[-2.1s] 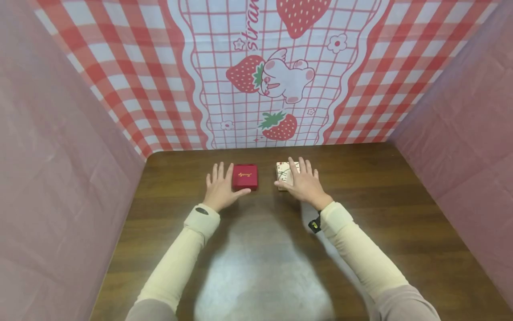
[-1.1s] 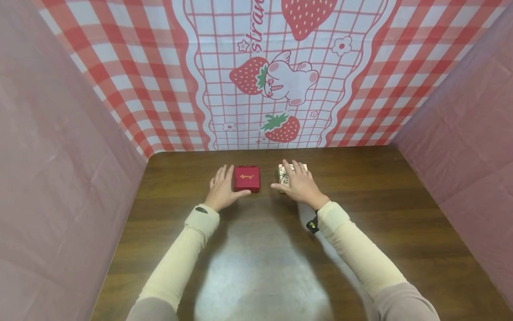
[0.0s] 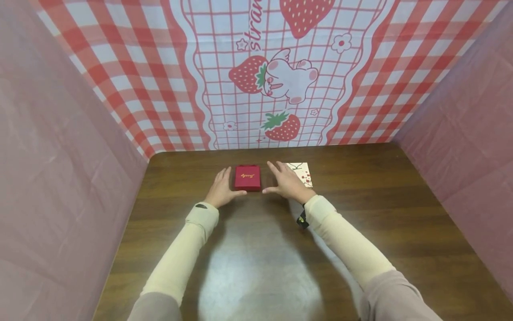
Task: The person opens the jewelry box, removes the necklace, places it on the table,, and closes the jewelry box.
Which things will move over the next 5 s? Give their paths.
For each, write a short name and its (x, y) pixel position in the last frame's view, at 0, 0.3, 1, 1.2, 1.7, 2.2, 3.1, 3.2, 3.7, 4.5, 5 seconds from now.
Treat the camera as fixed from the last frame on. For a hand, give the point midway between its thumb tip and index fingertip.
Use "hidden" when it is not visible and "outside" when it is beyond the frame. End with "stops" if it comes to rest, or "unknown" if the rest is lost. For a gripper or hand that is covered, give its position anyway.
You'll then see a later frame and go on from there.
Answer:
right hand: (270, 176) (266, 175) (258, 174) (255, 174) (254, 174) (253, 176) (253, 180) (254, 181) stops

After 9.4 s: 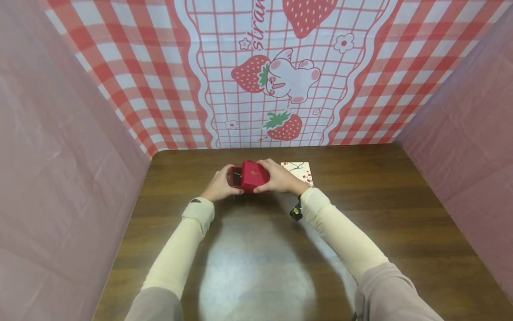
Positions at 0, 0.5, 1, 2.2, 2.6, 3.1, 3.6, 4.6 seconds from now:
red jewelry box lid with gold lettering: (256, 174) (257, 176) (257, 178) (256, 181) (257, 183) (261, 187) (264, 194) (271, 218)
left hand: (244, 179) (244, 179) (241, 181) (237, 185) stops
right hand: (260, 176) (262, 179) (261, 181) (260, 183) (262, 185) (265, 189) (268, 197) (276, 220)

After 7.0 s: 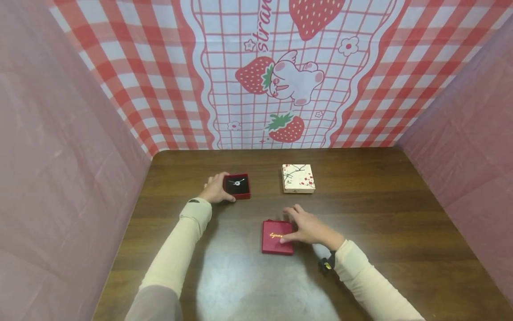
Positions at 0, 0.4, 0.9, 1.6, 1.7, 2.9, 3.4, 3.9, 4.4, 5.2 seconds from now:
right hand: (286, 224) (286, 213) (283, 206) (277, 192) (275, 190) (260, 180) (253, 179) (249, 182) (242, 184) (243, 184)

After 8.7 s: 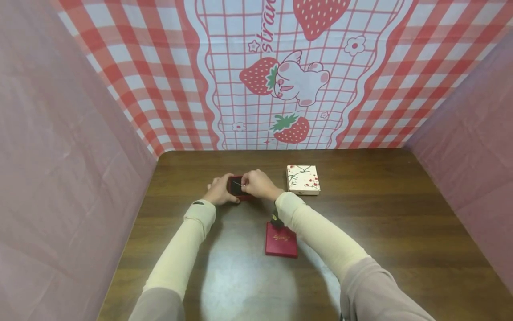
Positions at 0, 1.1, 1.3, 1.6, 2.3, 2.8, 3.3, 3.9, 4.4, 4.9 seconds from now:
silver pendant necklace: (241, 185) (243, 182) (242, 181) (242, 178) stops
right hand: (248, 187) (249, 184) (250, 183) (249, 180) (248, 176) stops

